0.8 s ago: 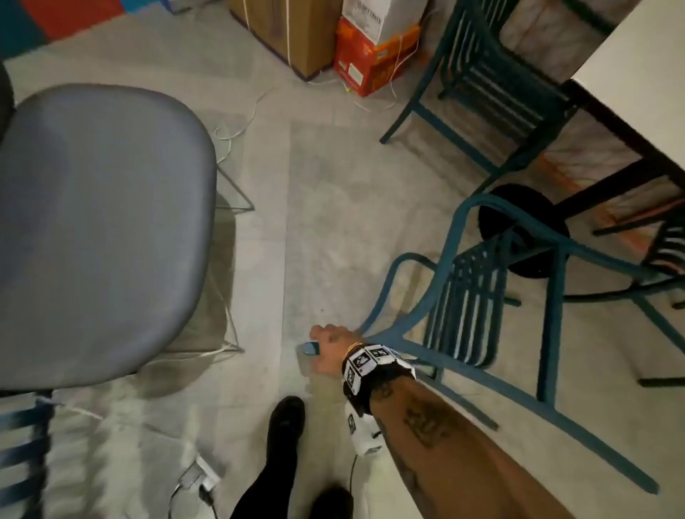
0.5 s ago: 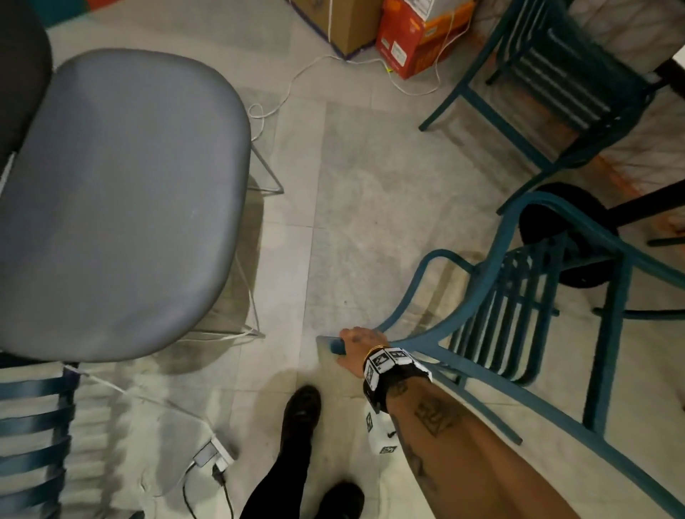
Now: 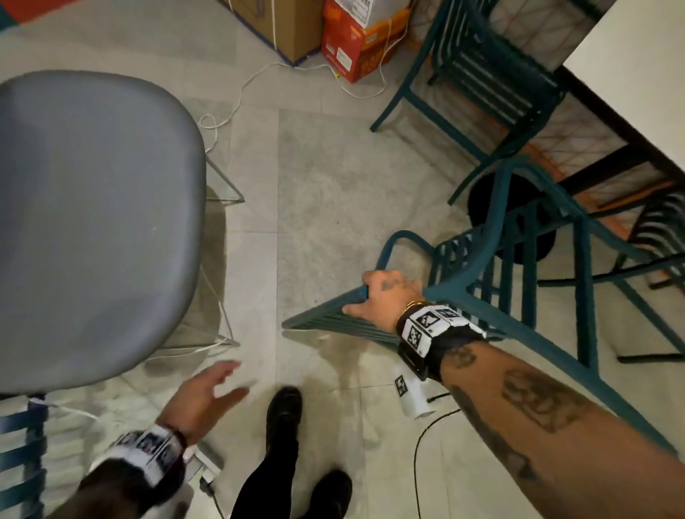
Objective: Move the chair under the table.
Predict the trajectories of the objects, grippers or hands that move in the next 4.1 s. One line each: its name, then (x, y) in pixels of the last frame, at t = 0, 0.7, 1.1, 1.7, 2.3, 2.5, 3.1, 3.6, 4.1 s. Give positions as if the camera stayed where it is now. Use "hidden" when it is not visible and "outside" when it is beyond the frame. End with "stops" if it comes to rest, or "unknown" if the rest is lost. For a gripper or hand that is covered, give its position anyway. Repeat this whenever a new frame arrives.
teal slatted metal armchair: hidden (463, 309) (498, 311) (473, 335) (482, 315) (494, 298) (498, 275) (498, 279) (501, 280)

